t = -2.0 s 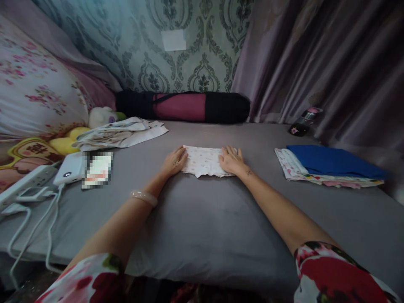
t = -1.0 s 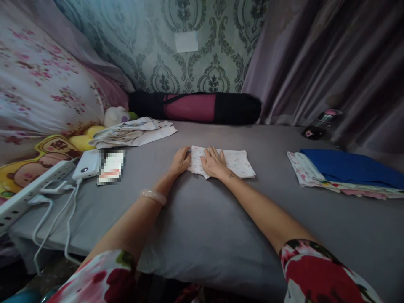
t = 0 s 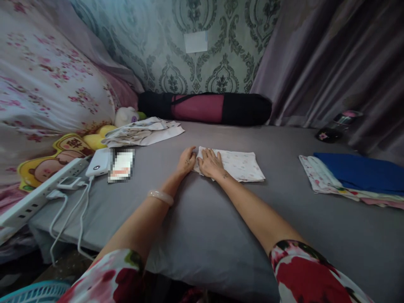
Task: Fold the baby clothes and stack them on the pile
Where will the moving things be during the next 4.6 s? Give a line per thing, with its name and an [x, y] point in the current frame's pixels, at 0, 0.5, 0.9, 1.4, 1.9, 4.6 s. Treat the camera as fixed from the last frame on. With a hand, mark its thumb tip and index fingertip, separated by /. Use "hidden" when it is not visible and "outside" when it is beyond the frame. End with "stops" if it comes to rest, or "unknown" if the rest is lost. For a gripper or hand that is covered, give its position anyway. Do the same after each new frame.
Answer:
folded white patterned baby garment: [229, 165] [229, 165] [229, 165] [229, 165] [229, 165] [239, 162]
left hand: [194, 154]/[197, 149] [186, 149]/[188, 145] [189, 148]/[191, 145] [198, 154]/[201, 151] [206, 165]/[210, 158] [213, 147]/[202, 152]
right hand: [199, 158]/[202, 151] [194, 156]/[196, 150] [202, 154]/[203, 148] [210, 158]/[210, 152] [219, 160]/[219, 154] [259, 166]/[259, 169]

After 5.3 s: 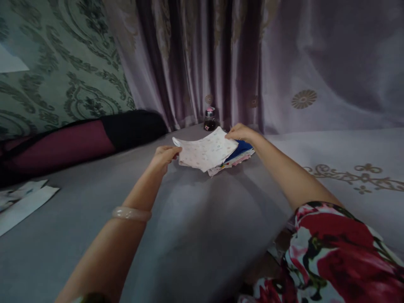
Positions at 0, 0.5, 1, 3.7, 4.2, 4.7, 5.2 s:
folded white patterned baby garment: [206, 151] [230, 138] [229, 141] [200, 148] stops
left hand: [182, 149]/[180, 152] [213, 141]/[213, 144] [216, 147]/[214, 152] [105, 216]/[102, 208] [7, 237]/[24, 229] outside outside
right hand: [226, 138]/[227, 139] [246, 122]/[247, 117] [250, 126]/[250, 123] unknown

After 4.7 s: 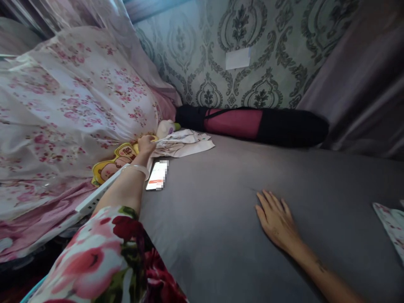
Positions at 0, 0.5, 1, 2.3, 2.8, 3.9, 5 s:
white baby shirt with blue trim: [177, 140] [177, 137] [190, 133] [251, 175] [271, 179] [291, 202] [277, 211]
left hand: [154, 144]/[154, 139] [161, 137]/[160, 135] [188, 122]/[189, 123] [252, 202]/[246, 193] [265, 200]/[259, 191] [268, 183]/[265, 178] [246, 167]/[242, 162]
right hand: [258, 208]/[256, 194] [258, 207]/[257, 195] [258, 208]/[257, 194] [295, 164]/[290, 162] [341, 171]/[328, 169] [344, 182]/[333, 183] [384, 195]/[351, 189]

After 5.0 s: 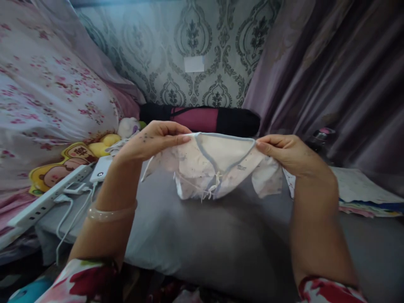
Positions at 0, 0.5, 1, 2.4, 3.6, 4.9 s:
white baby shirt with blue trim: [216, 168] [219, 150] [224, 145] [224, 165] [214, 196] [214, 185]
left hand: [191, 139]/[191, 138] [197, 119]/[196, 120] [204, 114]/[203, 116] [188, 140]/[191, 138] [205, 162]/[201, 163] [179, 156]/[175, 158]
right hand: [255, 144]/[250, 147] [253, 127]/[253, 132] [258, 114]/[254, 119] [261, 146]/[258, 149] [233, 166]/[235, 169] [255, 165]/[251, 173]

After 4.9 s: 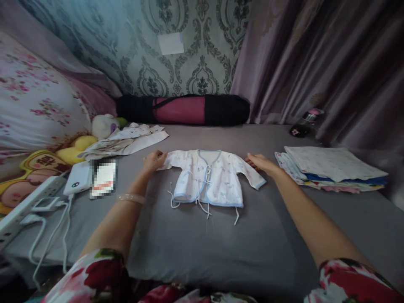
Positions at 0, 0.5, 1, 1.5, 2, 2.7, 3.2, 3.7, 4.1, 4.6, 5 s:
left hand: [167, 153]/[163, 156] [156, 163]/[153, 155] [154, 165]/[156, 159] [155, 163]/[149, 157] unknown
right hand: [247, 154]/[244, 163] [257, 178]/[254, 170] [269, 170]/[261, 166] [270, 170]/[265, 162] [237, 204]/[232, 186] [247, 201]/[238, 195] [221, 178]/[224, 184] unknown

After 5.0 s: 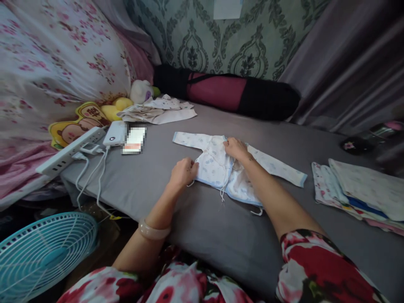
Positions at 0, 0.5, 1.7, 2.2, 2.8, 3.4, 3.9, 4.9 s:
left hand: [196, 164]/[193, 166] [197, 168]/[197, 163] [232, 179]/[229, 184] [236, 187]/[232, 185] [223, 179]/[229, 171] [224, 175]/[222, 174] [228, 178]/[227, 171] [220, 174]/[226, 172]
right hand: [225, 143]/[227, 145] [226, 143]/[226, 144] [245, 156]/[241, 156] [243, 157]/[239, 155] [241, 155]/[238, 153] [240, 153]/[232, 148] [225, 139]/[225, 142] [246, 147]/[243, 144]

